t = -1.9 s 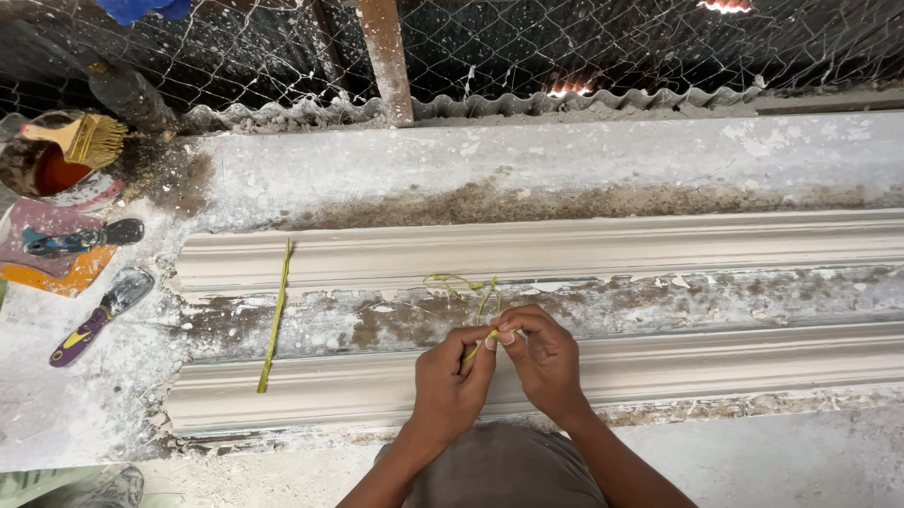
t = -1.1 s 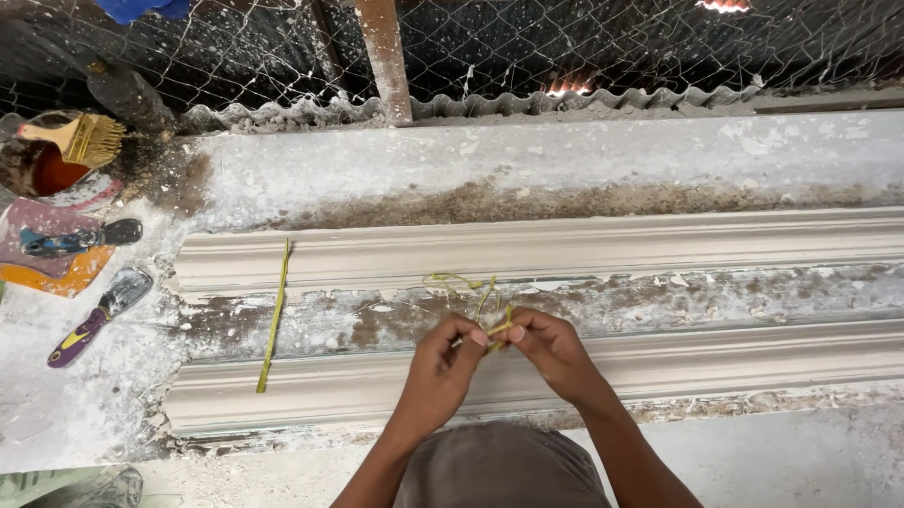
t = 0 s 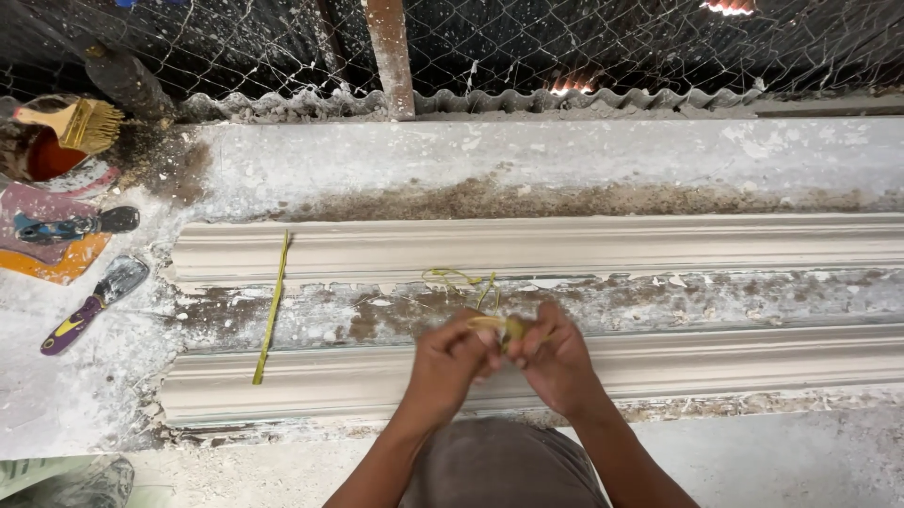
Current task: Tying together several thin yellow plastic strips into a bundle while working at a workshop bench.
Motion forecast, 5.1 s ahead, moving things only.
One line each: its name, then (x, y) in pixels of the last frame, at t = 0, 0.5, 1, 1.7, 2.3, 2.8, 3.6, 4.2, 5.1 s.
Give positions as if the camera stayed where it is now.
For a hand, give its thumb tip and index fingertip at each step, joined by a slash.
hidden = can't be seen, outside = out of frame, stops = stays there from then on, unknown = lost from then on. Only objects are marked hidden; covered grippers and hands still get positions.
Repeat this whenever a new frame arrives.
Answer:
thin yellow plastic strip loop: (503, 327) (523, 351) (478, 327) (492, 329) (502, 325) (490, 326) (490, 326) hidden hidden
long wide yellow plastic strip: (274, 308) (274, 308) (274, 308) (274, 308) (274, 308) (274, 308) (250, 317) (248, 349) (39, 327)
left hand: (496, 348)/(511, 346) (492, 362)/(514, 388) (455, 285)/(446, 289) (481, 325)/(469, 333) (477, 344)/(474, 343) (455, 305)/(465, 311) (278, 291)/(262, 287) (374, 324)/(379, 326) (318, 350)/(305, 353)
right hand: (541, 333)/(542, 332) (543, 316)/(545, 321) (490, 354)/(503, 354) (513, 336)/(520, 333) (527, 320)/(531, 323) (541, 309)/(540, 299) (529, 328)/(528, 319) (429, 321)/(423, 306) (330, 323)/(333, 319)

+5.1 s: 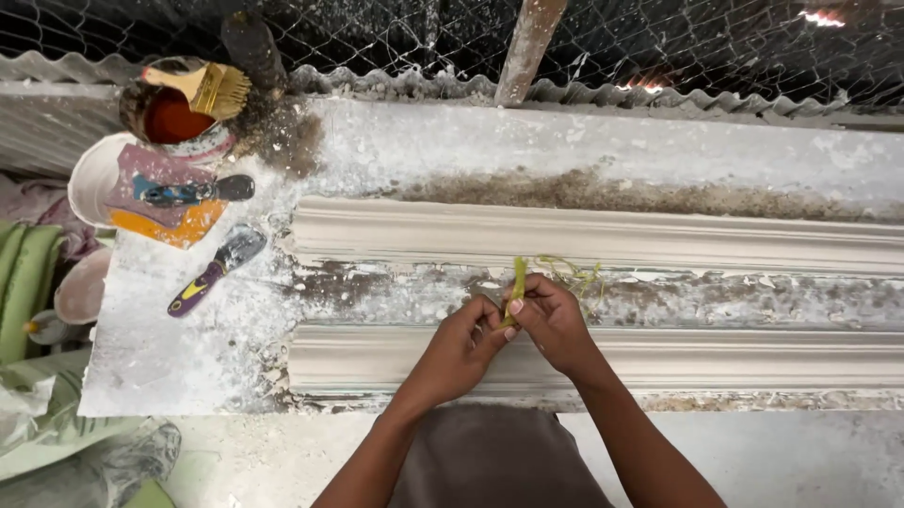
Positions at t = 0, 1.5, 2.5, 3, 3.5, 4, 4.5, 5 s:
long wide yellow plastic strip: (516, 296) (496, 317) (564, 277) (702, 265) (520, 308) (496, 329) (513, 323) (572, 313)
very thin yellow plastic strand: hidden hidden (445, 280) (406, 290) (385, 284) stops
tapered yellow plastic strip: hidden hidden hidden hidden hidden hidden (470, 311) (407, 259)
left hand: (512, 332)/(493, 333) (490, 305)/(489, 296) (403, 274)/(403, 275) (343, 262)/(340, 260) (505, 316)/(507, 284) (491, 311)/(494, 304) (447, 274)/(447, 273) (350, 255)/(327, 239)
right hand: (515, 305)/(513, 301) (503, 306)/(503, 299) (605, 264)/(599, 265) (830, 277)/(815, 283) (518, 299)/(527, 302) (512, 307)/(502, 300) (515, 324)/(520, 332) (615, 269)/(608, 275)

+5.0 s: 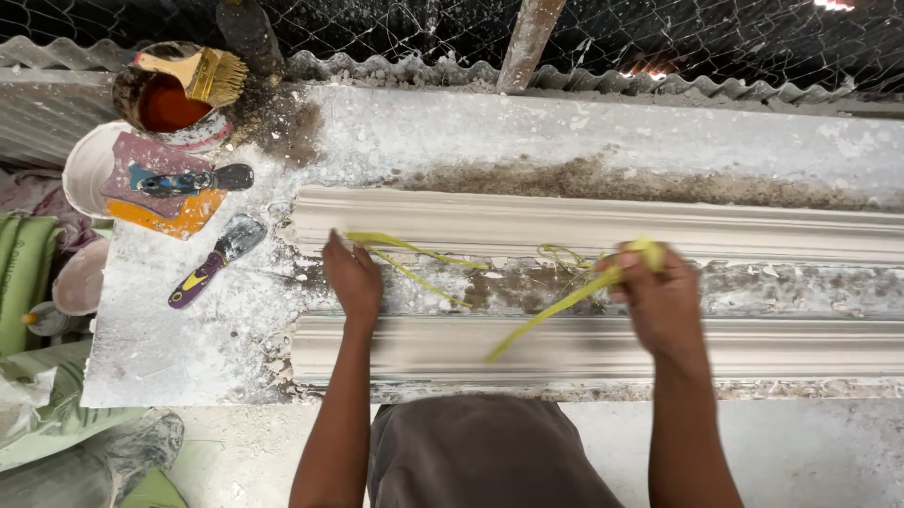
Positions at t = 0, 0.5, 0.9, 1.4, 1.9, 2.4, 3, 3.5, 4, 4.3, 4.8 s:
long wide yellow plastic strip: (586, 291) (510, 281) (500, 278) (688, 249) (518, 319) (514, 332) (512, 313) (517, 337) (550, 317) (598, 274) (590, 258)
narrow yellow plastic strip: hidden hidden hidden (421, 286) (399, 278) stops
left hand: (355, 245)/(333, 229) (499, 285)/(502, 285) (496, 284)/(489, 275) (358, 251)/(352, 249) (528, 357)/(526, 323) (486, 299)/(496, 314) (511, 303)/(512, 292) (503, 309)/(491, 290) (513, 328)/(529, 310) (562, 289)/(562, 286) (575, 298)/(573, 295)
right hand: (624, 251)/(617, 257) (510, 289)/(508, 279) (506, 286)/(500, 279) (807, 236)/(782, 246) (561, 241)/(555, 241) (526, 272)/(508, 288) (514, 287)/(479, 283) (509, 309)/(496, 319) (571, 297)/(543, 280) (560, 301)/(535, 293) (575, 279)/(559, 272)

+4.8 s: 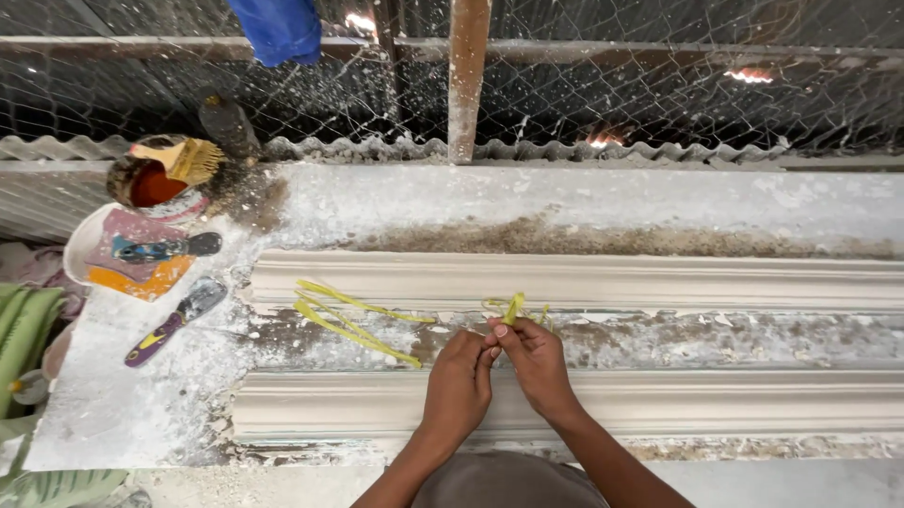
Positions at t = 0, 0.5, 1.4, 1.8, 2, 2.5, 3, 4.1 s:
long wide yellow plastic strip: (511, 310) (502, 316) (510, 367) (504, 364) (510, 360) (506, 350) (496, 355) hidden
left hand: (490, 349)/(491, 346) (490, 366)/(488, 356) (496, 396)/(514, 386) (496, 351)/(502, 360) (498, 350)/(498, 351) (503, 365)/(500, 345) (486, 364)/(491, 354) (489, 353)/(486, 357)
right hand: (502, 331)/(490, 325) (497, 339)/(493, 349) (510, 376)/(507, 368) (505, 362)/(508, 351) (510, 367)/(525, 350) (508, 358)/(520, 354) (501, 353)/(500, 344) (496, 360)/(500, 353)

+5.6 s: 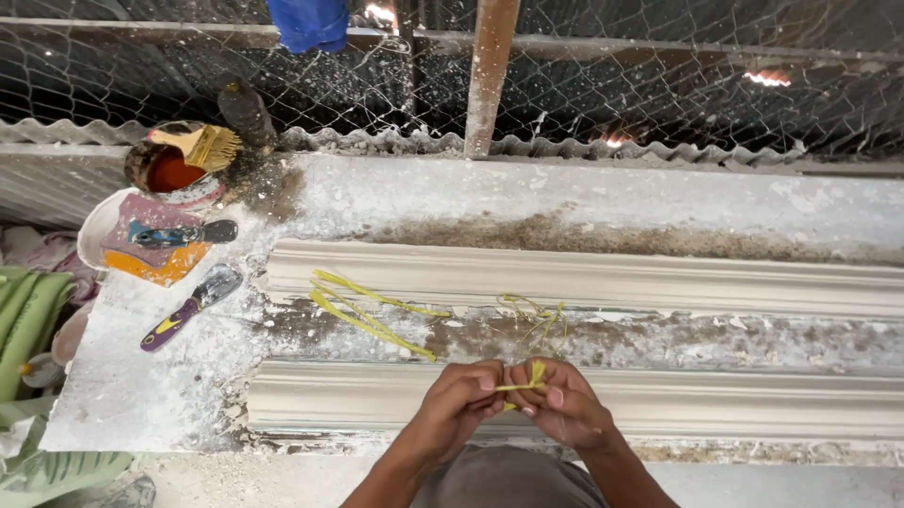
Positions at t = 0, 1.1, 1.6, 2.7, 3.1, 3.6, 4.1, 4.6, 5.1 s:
long wide yellow plastic strip: (523, 384) (388, 375) (448, 358) (473, 361) (570, 350) (561, 331) stops
narrow yellow plastic strip: (370, 330) (370, 330) (370, 330) (370, 330) (370, 330) (399, 334) (442, 343) (415, 333) (414, 329)
left hand: (492, 381)/(492, 407) (355, 377)/(365, 365) (444, 397)/(439, 400) (457, 334)/(450, 330) (425, 355)/(436, 342) (426, 357)/(436, 347) (459, 393)/(459, 383) (418, 371)/(425, 373) (423, 368)/(428, 374)
right hand: (554, 391)/(547, 398) (431, 369)/(438, 367) (470, 346)/(476, 352) (485, 376)/(492, 380) (579, 342)/(568, 347) (559, 339)/(562, 334) (444, 351)/(427, 362) (443, 330)/(427, 347) (439, 335)/(421, 352)

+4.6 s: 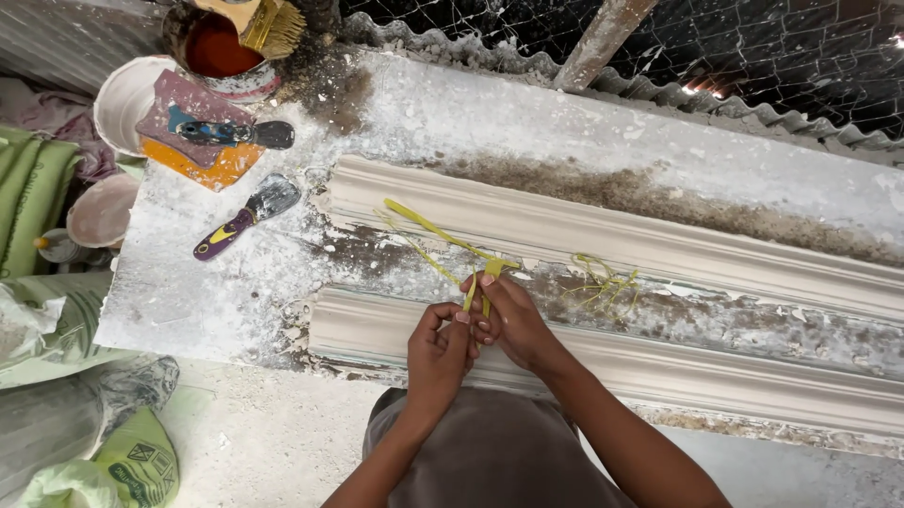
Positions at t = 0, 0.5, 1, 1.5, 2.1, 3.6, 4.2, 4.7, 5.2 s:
narrow yellow plastic strip: (482, 282) (479, 277) (464, 304) (483, 284) (493, 273) (637, 327) (703, 325) (686, 356) (720, 351)
left hand: (464, 315)/(469, 317) (470, 312)/(472, 318) (453, 331)/(475, 302) (429, 290)/(432, 288) (471, 324)/(467, 319) (643, 381)/(663, 374) (728, 386)/(734, 386) (695, 379)/(706, 388) (702, 330)/(697, 340)
right hand: (493, 273)/(472, 289) (487, 279)/(463, 292) (471, 305)/(465, 307) (521, 273)/(500, 256) (479, 292)/(464, 300) (634, 352)/(626, 357) (689, 352)/(671, 347) (679, 376)/(671, 375) (717, 341)/(720, 334)

